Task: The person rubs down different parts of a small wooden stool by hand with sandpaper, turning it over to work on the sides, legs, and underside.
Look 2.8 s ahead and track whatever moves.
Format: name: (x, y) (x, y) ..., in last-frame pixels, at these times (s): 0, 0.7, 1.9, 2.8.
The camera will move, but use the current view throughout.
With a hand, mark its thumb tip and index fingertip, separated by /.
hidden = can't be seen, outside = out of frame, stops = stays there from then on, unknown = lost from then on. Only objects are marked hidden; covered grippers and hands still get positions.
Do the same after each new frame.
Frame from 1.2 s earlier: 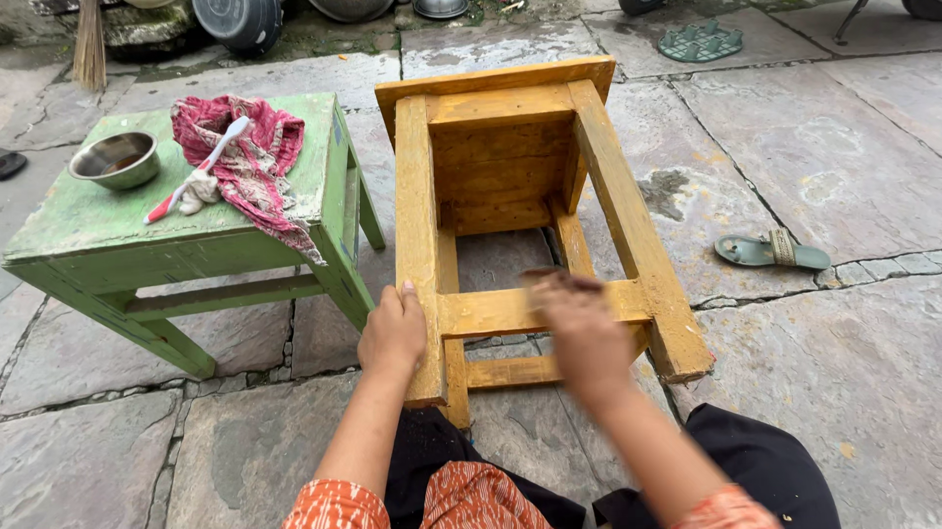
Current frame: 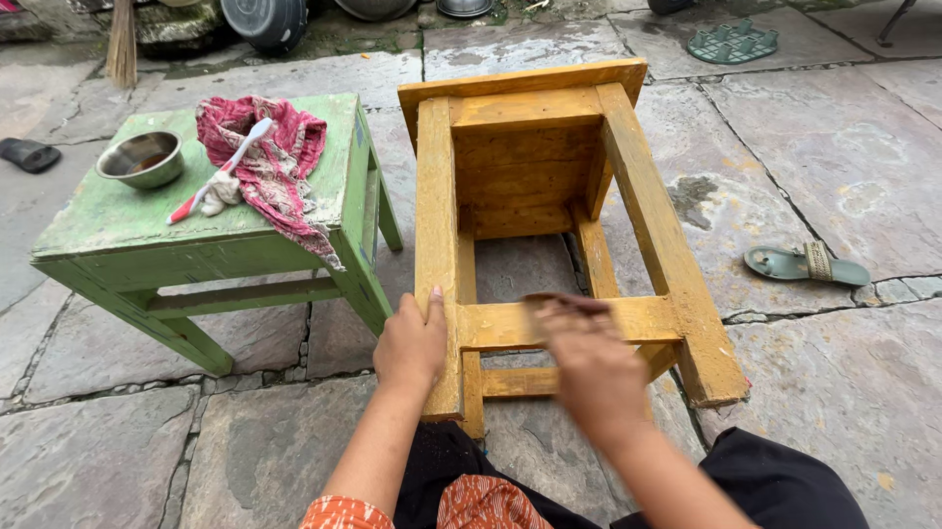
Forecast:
brown sandpaper piece: (562, 309) (608, 329) (635, 316) (509, 312)
right hand: (573, 342)/(553, 322) (613, 356)/(597, 333) (627, 349)/(614, 319) (502, 335)/(491, 310)

